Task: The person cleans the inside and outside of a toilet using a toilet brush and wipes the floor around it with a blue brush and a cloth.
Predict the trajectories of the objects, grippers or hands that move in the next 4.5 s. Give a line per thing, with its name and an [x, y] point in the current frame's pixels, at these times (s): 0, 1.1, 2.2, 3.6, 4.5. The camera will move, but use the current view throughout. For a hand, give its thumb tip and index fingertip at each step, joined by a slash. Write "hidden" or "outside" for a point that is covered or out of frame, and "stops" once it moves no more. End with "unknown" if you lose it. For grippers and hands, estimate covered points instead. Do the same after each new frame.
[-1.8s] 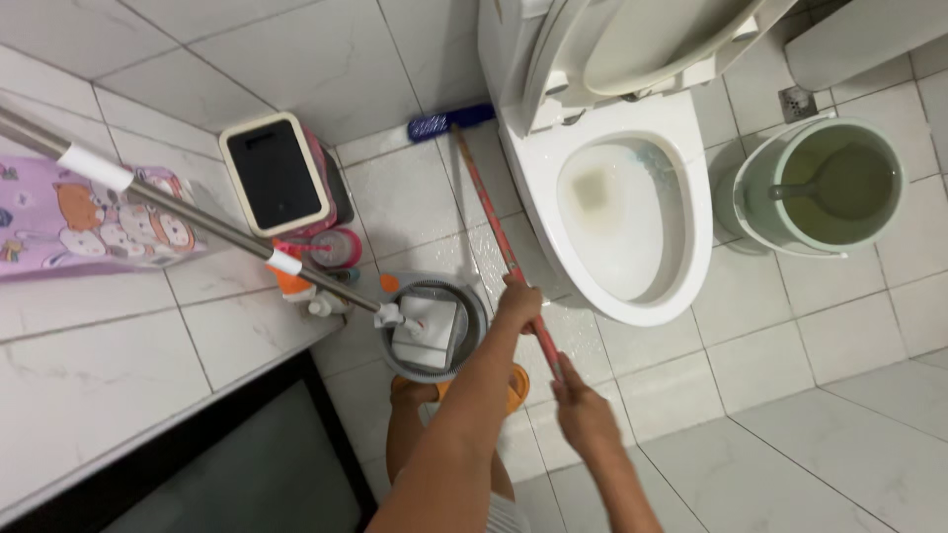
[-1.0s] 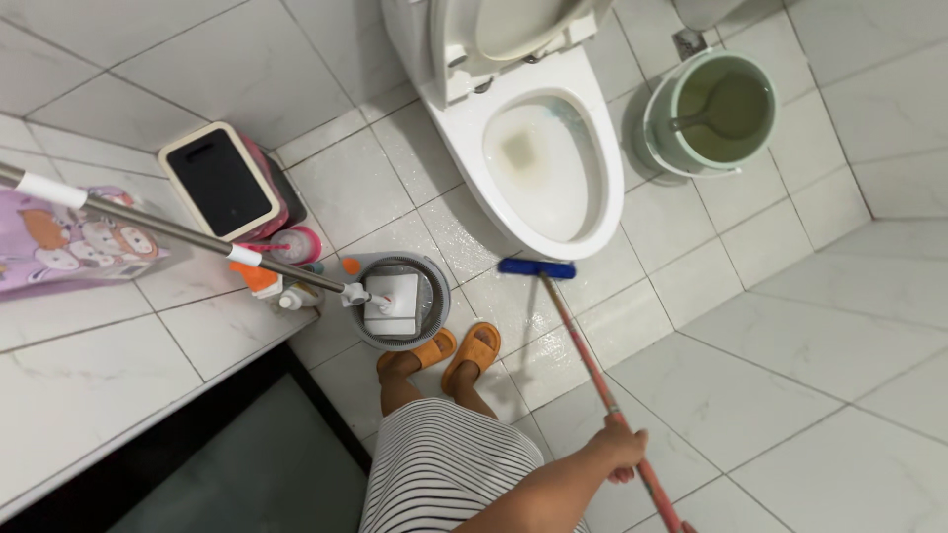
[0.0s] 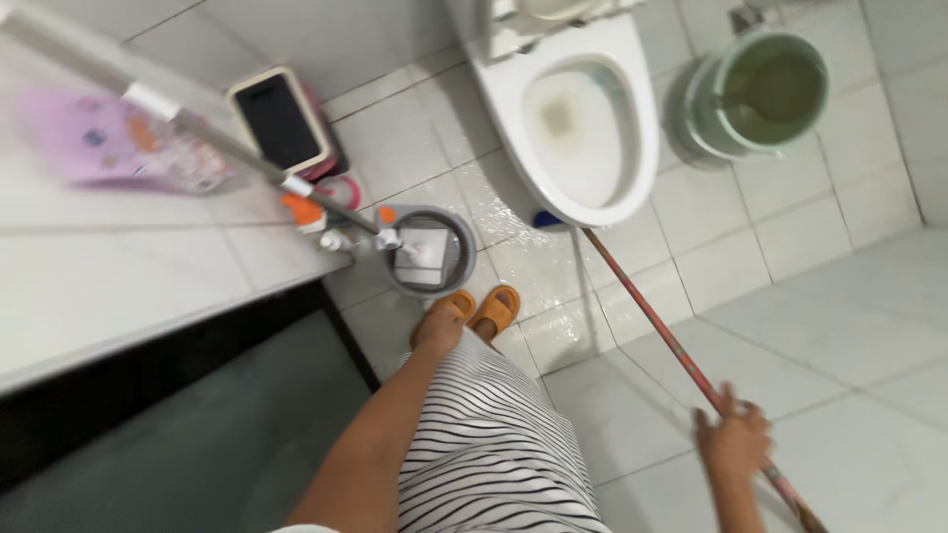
blue floor brush with long red handle: [674, 348] [649, 217] stops
pink toilet brush with white bristles: [324, 192] [324, 192] [355, 178] [596, 177] [570, 167]
left hand: [459, 316]/[455, 313] [283, 201]/[247, 186] [272, 181]/[277, 179] [474, 227]/[466, 217] [519, 207]/[511, 199]
right hand: [696, 414]/[728, 383] [353, 277]/[359, 273] [329, 174]/[332, 187] [598, 180]/[601, 163] [576, 166]/[577, 152]

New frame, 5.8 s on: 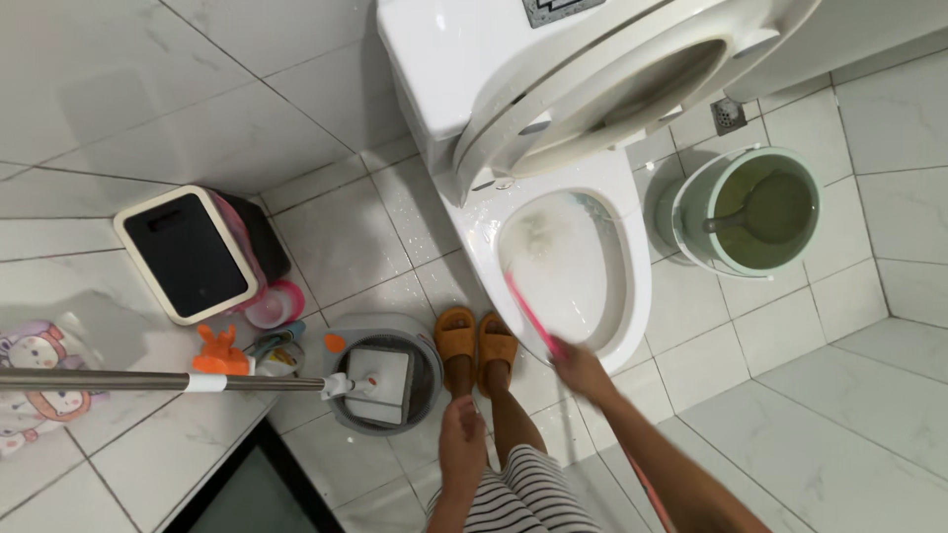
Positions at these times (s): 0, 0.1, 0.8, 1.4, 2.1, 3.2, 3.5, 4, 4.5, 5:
pink toilet brush with white bristles: [527, 311] [543, 335] [601, 354] [566, 243] [603, 264] [515, 321] [507, 278] [539, 263] [495, 268] [516, 256]
left hand: [478, 418]/[470, 399] [488, 417]/[478, 399] [515, 397]/[507, 379] [501, 389]/[493, 376] [500, 385]/[491, 369] [492, 394]/[478, 376] [490, 395]/[477, 377] [484, 410]/[471, 392] stops
right hand: [549, 354]/[552, 333] [564, 373]/[566, 351] [623, 408]/[618, 368] [570, 278]/[565, 269] [614, 317]/[622, 297] [549, 378]/[547, 340] [541, 347]/[539, 312] [535, 285]/[536, 276] [526, 326]/[526, 296] [537, 322]/[542, 292]

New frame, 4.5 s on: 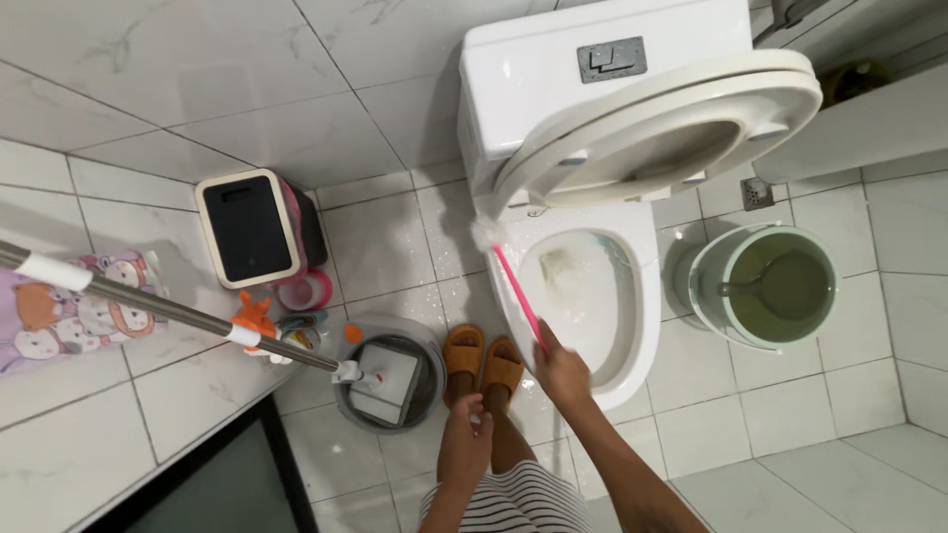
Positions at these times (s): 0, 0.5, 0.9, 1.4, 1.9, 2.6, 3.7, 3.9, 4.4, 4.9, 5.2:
pink toilet brush with white bristles: [515, 289] [536, 282] [624, 271] [602, 303] [558, 302] [566, 284] [571, 331] [641, 381] [642, 373] [588, 327] [564, 302]
left hand: [488, 417]/[478, 400] [488, 422]/[478, 405] [482, 426]/[473, 406] [496, 418]/[490, 400] [481, 439]/[474, 422] [489, 424]/[481, 404] [513, 405]/[505, 391] [516, 417]/[506, 402] [516, 429]/[508, 413] [502, 440]/[493, 425] [494, 443]/[484, 426]
right hand: [535, 347]/[540, 320] [546, 345]/[555, 319] [626, 324]/[635, 305] [609, 359]/[615, 341] [555, 332]/[560, 323] [571, 328]/[568, 317] [579, 381]/[582, 351] [686, 427]/[666, 390] [666, 411]/[662, 396] [604, 360]/[598, 344] [565, 330]/[568, 313]

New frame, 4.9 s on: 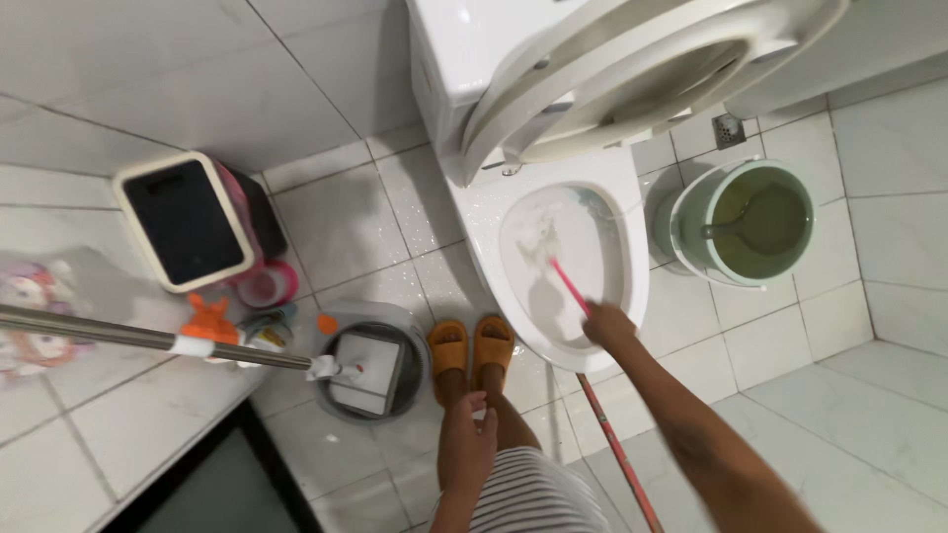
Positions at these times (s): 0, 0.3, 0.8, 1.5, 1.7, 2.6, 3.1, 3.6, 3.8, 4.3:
pink toilet brush with white bristles: [570, 287] [544, 264] [549, 281] [555, 274] [571, 333] [626, 341] [620, 325] [630, 283] [607, 347] [554, 261]
left hand: [492, 414]/[480, 399] [484, 417]/[472, 401] [500, 414]/[492, 399] [506, 423]/[497, 410] [509, 428]/[500, 412] [503, 428]/[495, 415] [496, 420]/[487, 407] [497, 424]/[487, 409] [497, 420]/[489, 405] [485, 424]/[476, 411]
right hand: [589, 320]/[583, 304] [548, 293]/[549, 275] [583, 326]/[575, 295] [558, 310]/[565, 295] [590, 378]/[588, 350] [652, 336]/[648, 328] [653, 319]/[643, 311] [643, 325]/[639, 312] [633, 360]/[628, 344] [563, 287]/[561, 282]

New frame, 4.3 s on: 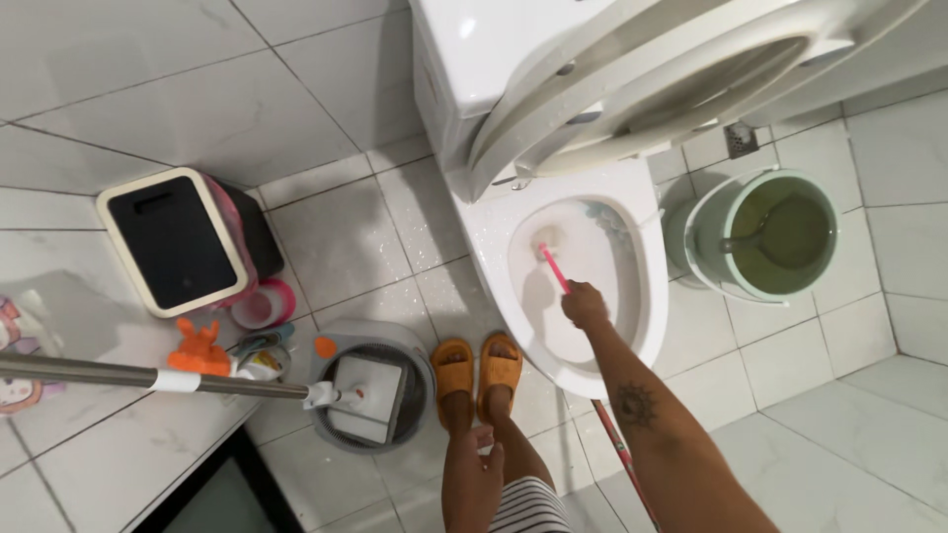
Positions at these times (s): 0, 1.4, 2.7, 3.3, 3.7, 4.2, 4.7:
pink toilet brush with white bristles: [555, 269] [581, 313] [568, 267] [618, 337] [600, 327] [577, 313] [555, 300]
left hand: [497, 442]/[487, 428] [562, 440]/[549, 425] [542, 453]/[530, 439] [534, 450]/[524, 436] [525, 453]/[514, 439] [523, 455]/[511, 441] [533, 452]/[523, 440]
right hand: [566, 295]/[563, 290] [614, 342]/[611, 326] [585, 294]/[592, 287] [640, 331]/[643, 322] [618, 330]/[618, 316] [616, 349]/[615, 333] [588, 333]/[590, 321]

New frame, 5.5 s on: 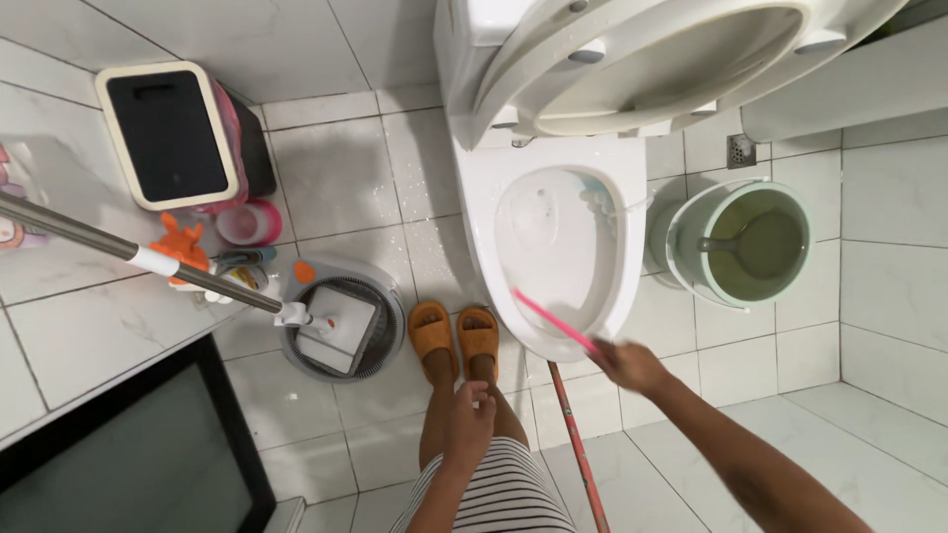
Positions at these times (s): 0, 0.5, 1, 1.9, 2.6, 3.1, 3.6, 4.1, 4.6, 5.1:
pink toilet brush with white bristles: [551, 318] [542, 317] [533, 232] [570, 230] [572, 244] [542, 226] [647, 196] [540, 176] [535, 174] [789, 141]
left hand: [491, 399]/[484, 387] [490, 390]/[483, 377] [481, 391]/[474, 380] [475, 395]/[470, 383] [471, 393]/[464, 381] [463, 409]/[455, 392] [459, 368]/[449, 352] [451, 358]/[439, 340] [445, 359]/[435, 342] [483, 337]/[473, 311]
right hand: [589, 355]/[591, 341] [579, 353]/[581, 340] [533, 241]/[529, 253] [562, 267]/[555, 264] [594, 294]/[596, 283] [547, 247]/[538, 260] [687, 268]/[665, 248] [556, 202]/[546, 209] [540, 199]/[530, 200] [759, 183]/[738, 175]

